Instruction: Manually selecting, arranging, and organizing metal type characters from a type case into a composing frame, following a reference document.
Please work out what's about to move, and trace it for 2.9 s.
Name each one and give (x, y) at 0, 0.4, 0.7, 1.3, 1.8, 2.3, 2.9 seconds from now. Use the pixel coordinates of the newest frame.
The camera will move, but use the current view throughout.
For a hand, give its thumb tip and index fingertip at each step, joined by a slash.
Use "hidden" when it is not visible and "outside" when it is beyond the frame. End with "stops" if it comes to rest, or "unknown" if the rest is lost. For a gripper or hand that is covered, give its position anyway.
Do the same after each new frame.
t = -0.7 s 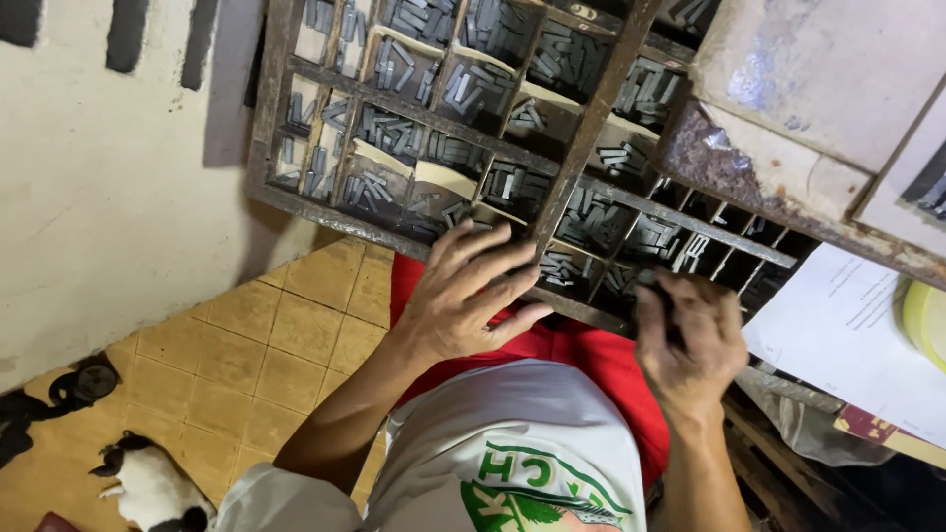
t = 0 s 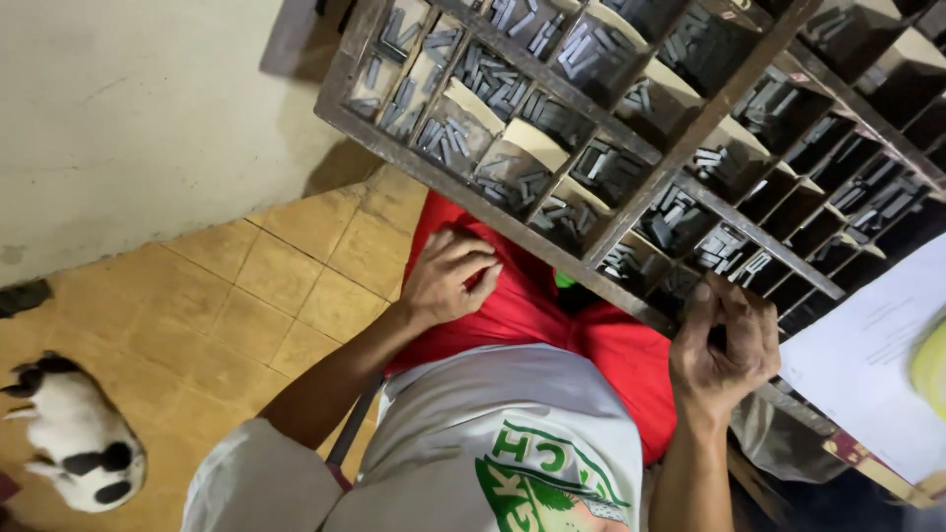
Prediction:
small metal type piece: hidden hidden hidden hidden (616, 255) (546, 213) hidden
left hand: (499, 269)/(496, 262) (494, 262)/(493, 257) (493, 261)/(492, 256) (496, 262)/(494, 254) (489, 258)/(489, 255) stops
right hand: (712, 285)/(711, 285) (702, 283)/(703, 273) (699, 282)/(699, 273) (692, 285)/(697, 273) (630, 277)/(631, 274) (560, 220)/(558, 216) (510, 164)/(494, 166)

